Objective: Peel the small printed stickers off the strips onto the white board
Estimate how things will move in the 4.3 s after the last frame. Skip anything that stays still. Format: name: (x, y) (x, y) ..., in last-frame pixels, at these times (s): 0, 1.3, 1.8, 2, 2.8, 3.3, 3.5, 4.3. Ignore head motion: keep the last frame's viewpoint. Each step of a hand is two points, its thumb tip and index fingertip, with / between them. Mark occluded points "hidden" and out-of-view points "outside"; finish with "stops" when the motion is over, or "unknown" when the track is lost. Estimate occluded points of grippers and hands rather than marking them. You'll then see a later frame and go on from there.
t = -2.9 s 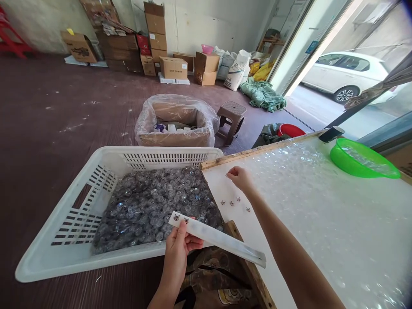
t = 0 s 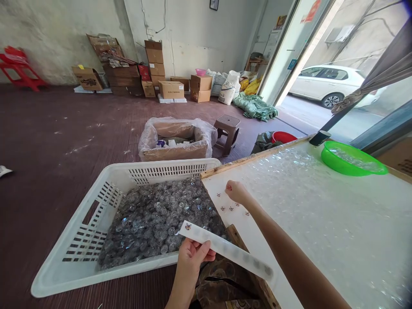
white printed sticker strip: (225, 249) (223, 247) (225, 254) (223, 253) (223, 246) (223, 245) (224, 245) (176, 267)
left hand: (212, 241)/(208, 238) (209, 239)/(205, 236) (212, 242)/(207, 238) (213, 241)/(208, 237) (208, 234)/(205, 234) (210, 235)/(205, 234) (210, 235)/(205, 234) (181, 243)/(181, 234)
right hand: (229, 190)/(227, 192) (245, 215)/(246, 198) (202, 213)/(197, 205) (193, 225)/(193, 225) (241, 182)/(242, 185) (241, 186)/(242, 188) (240, 187)/(240, 188) (221, 220)/(217, 219)

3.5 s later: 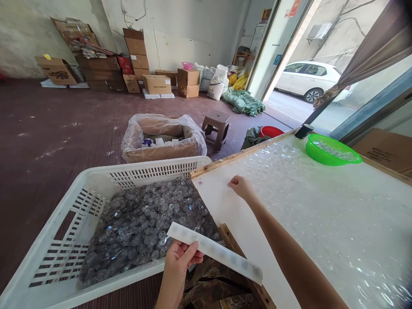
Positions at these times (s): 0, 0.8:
white printed sticker strip: (215, 251) (160, 287)
left hand: (200, 241)/(195, 239) (165, 259)/(167, 246)
right hand: (231, 185)/(231, 186) (211, 225)/(206, 224)

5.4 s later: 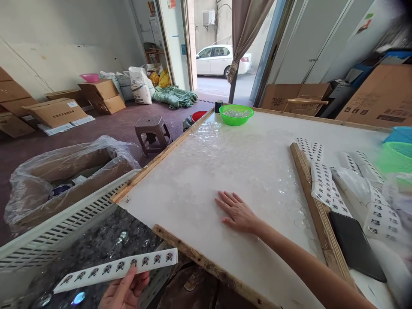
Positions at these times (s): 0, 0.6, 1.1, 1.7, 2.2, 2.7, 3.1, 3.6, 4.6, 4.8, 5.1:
white printed sticker strip: hidden (126, 293) (113, 297) (98, 303) (87, 303) (82, 302) (79, 303) outside (93, 296) (92, 297) (88, 298)
right hand: (221, 222)/(216, 199) (219, 223)/(211, 210) unknown

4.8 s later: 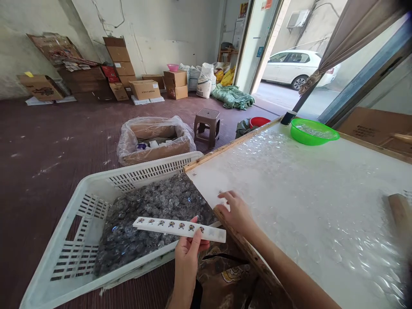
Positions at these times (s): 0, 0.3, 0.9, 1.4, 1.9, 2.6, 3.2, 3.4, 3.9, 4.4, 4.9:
white printed sticker strip: (180, 228) (179, 227) (186, 226) (186, 227) (191, 230) (198, 231) (197, 228) (195, 230) (198, 225) (201, 229) (198, 226)
left hand: (202, 230)/(196, 219) (197, 230)/(200, 222) (198, 227)/(201, 223) (198, 228)/(202, 223) (196, 231)/(196, 219) (197, 227)/(199, 225) (198, 227)/(200, 225) (199, 229)/(200, 225) (206, 234)/(208, 229) (207, 234)/(209, 233) (202, 229)/(204, 231)
right hand: (219, 206)/(217, 201) (209, 231)/(206, 235) (240, 198)/(242, 202) (230, 197)/(226, 192) (212, 231)/(208, 233) (244, 205)/(245, 207) (233, 206)/(230, 204) (228, 205)/(224, 199) (212, 230)/(208, 228) (224, 226)/(224, 229) (252, 204)/(252, 206)

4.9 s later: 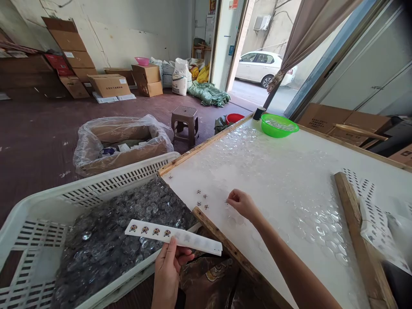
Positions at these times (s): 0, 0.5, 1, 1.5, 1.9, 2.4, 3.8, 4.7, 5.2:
white printed sticker strip: (174, 236) (176, 238) (183, 241) (186, 241) (184, 239) (191, 245) (196, 245) (193, 243) (204, 249)
left hand: (178, 239)/(181, 239) (180, 240)/(183, 239) (198, 249)/(200, 247) (196, 244)/(196, 245) (194, 242)/(194, 244) (198, 249)/(201, 251) (204, 250)/(206, 252) (201, 249)/(202, 251) (219, 266)/(221, 274)
right hand: (230, 201)/(231, 203) (219, 202)/(216, 199) (186, 240)/(184, 240) (229, 208)/(231, 210) (227, 213)/(227, 215) (212, 212)/(208, 212) (237, 218)/(240, 221) (228, 219)/(224, 220) (198, 234)/(195, 235)

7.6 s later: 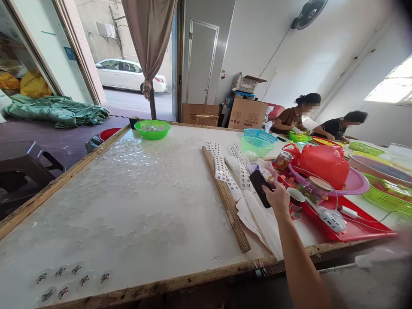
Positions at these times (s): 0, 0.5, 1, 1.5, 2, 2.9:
black smartphone: (261, 187) (261, 204) hidden hidden hidden hidden
right hand: (264, 187)/(265, 184) (267, 211)/(266, 206) (246, 211)/(246, 210) outside outside (107, 248)/(113, 248)

